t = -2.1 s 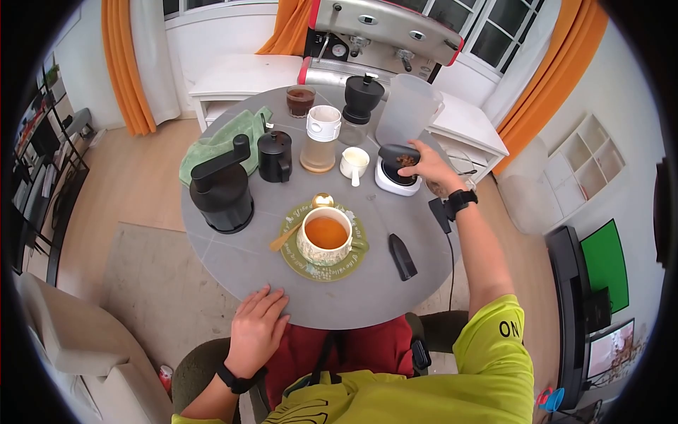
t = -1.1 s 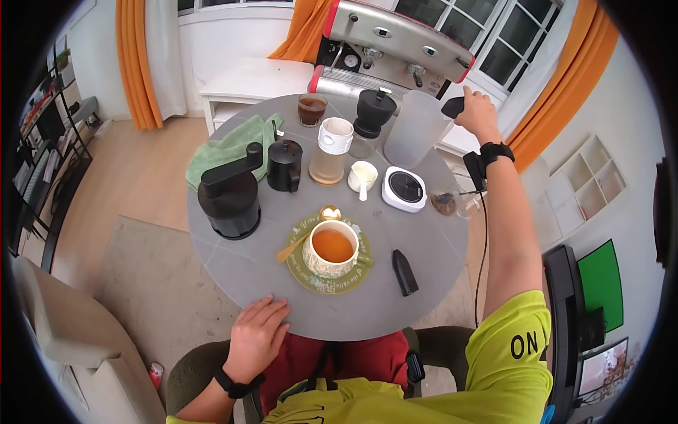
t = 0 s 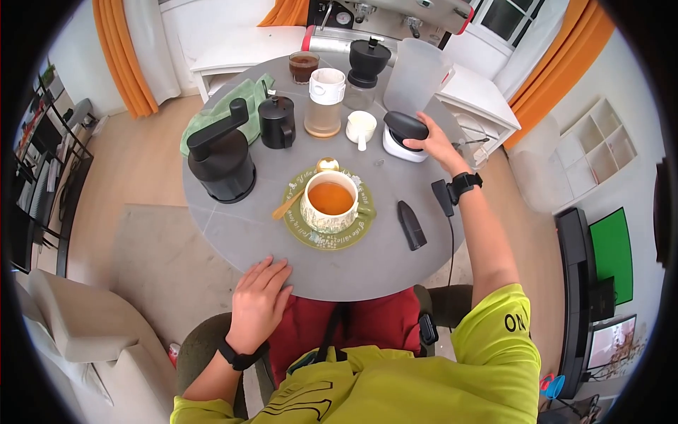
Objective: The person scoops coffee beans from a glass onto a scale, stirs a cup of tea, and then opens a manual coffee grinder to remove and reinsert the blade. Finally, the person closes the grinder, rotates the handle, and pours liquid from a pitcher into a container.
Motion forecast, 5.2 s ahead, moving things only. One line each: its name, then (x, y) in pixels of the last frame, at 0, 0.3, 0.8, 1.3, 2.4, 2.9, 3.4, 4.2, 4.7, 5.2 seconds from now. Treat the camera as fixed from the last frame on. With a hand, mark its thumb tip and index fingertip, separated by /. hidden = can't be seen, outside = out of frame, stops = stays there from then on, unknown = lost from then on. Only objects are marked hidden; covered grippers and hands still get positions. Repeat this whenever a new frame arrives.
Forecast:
green saucer with lettering: (326, 216) (326, 216) (326, 216) (326, 216) (324, 208) (330, 220) (330, 218) (337, 227) stops
floral teacup with green handle: (329, 201) (329, 201) (329, 201) (329, 201) (323, 194) (330, 205) (331, 205) (337, 215) stops
gold teaspoon: (298, 195) (298, 195) (298, 195) (298, 195) (283, 188) (288, 195) (291, 193) (302, 191) (275, 175) (319, 192)
left hand: (286, 290)/(288, 271) (286, 288)/(289, 270) (290, 288)/(291, 271) (291, 281)/(289, 264) (301, 231)/(287, 214) (307, 238)/(293, 221) (302, 232)/(292, 217) (286, 208)/(285, 209) (259, 179)/(257, 177) (318, 180)/(316, 179)
right hand: (406, 144)/(417, 114) (438, 144)/(443, 133) (448, 212)/(439, 216) (445, 214)/(438, 218) unknown

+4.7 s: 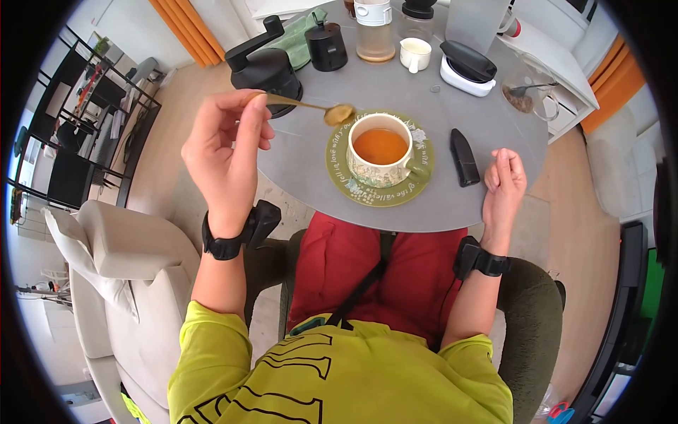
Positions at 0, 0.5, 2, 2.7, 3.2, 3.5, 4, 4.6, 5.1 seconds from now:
gold teaspoon: (306, 105) (369, 130) (341, 154) (362, 137) (355, 159) (370, 140) (352, 164) (349, 148) (370, 149)
left hand: (260, 100)/(260, 98) (345, 108)/(343, 107) (319, 136)/(316, 130) (327, 124)/(331, 117) (319, 145)/(324, 139) (333, 125)/(336, 121) (313, 146)/(319, 141) (306, 133)/(311, 128) (331, 131)/(335, 126)
right hand: (504, 151)/(494, 154) (503, 152)/(494, 154) (505, 166)/(496, 169) stops

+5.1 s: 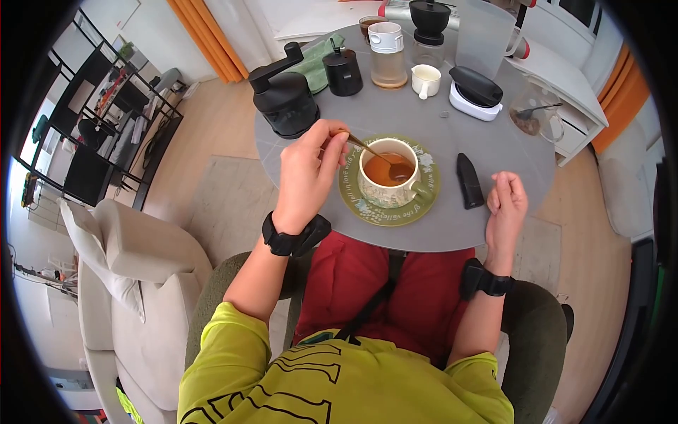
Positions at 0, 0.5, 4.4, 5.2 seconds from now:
gold teaspoon: (376, 155) (358, 168) (373, 153) (376, 158)
left hand: (343, 139)/(347, 134) (322, 150)/(326, 145) (332, 144)/(335, 140) (338, 148)/(341, 144)

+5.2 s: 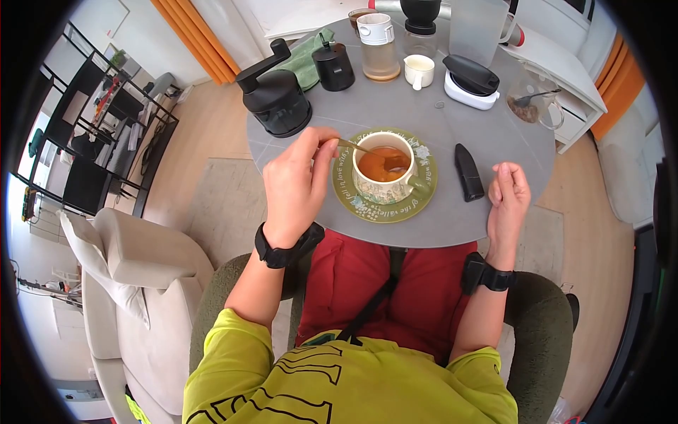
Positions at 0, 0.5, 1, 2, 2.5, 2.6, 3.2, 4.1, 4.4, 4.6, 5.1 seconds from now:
gold teaspoon: (369, 153) (353, 166) (361, 144) (355, 150) (365, 164) (366, 158) (347, 172) (347, 155) (338, 152) (343, 165) (344, 142)
left hand: (328, 144)/(331, 140) (311, 155)/(313, 151) (319, 140)/(320, 137) (312, 148)/(318, 141) (322, 154)/(328, 149) (322, 149)/(328, 145) (308, 162)/(313, 159) (319, 156)/(324, 148) (304, 154)/(311, 144) (309, 159)/(316, 150) (310, 151)/(318, 140)

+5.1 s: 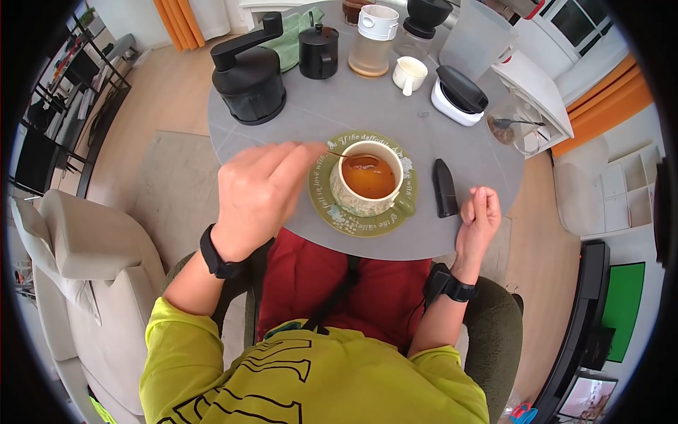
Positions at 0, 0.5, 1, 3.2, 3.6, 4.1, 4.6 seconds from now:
gold teaspoon: (345, 157) (354, 178) (342, 171) (357, 178) (357, 157) (354, 180) (354, 154)

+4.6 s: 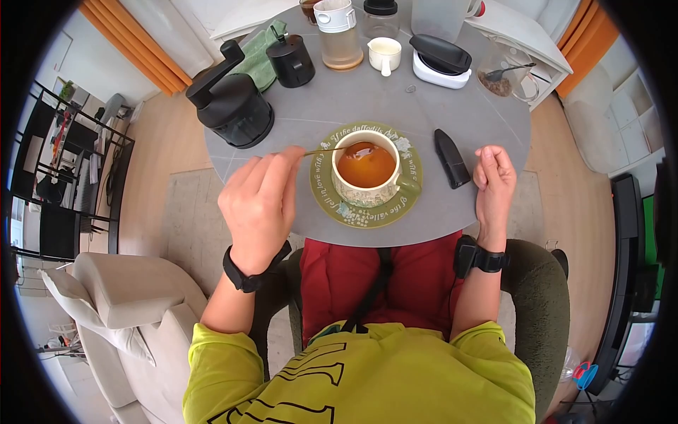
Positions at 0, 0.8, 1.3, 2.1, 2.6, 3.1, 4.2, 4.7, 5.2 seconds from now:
gold teaspoon: (336, 149) (339, 155) (342, 174) (347, 174) (338, 153) (350, 170) (348, 156) (339, 173) (339, 148)
left hand: (289, 161)/(294, 155) (294, 161)/(296, 158) (293, 170)/(294, 164) (296, 170)/(298, 165) (288, 161)/(291, 154) (302, 171)/(301, 165) (302, 167)/(305, 161) (288, 168)/(292, 162) (291, 163)/(297, 154)

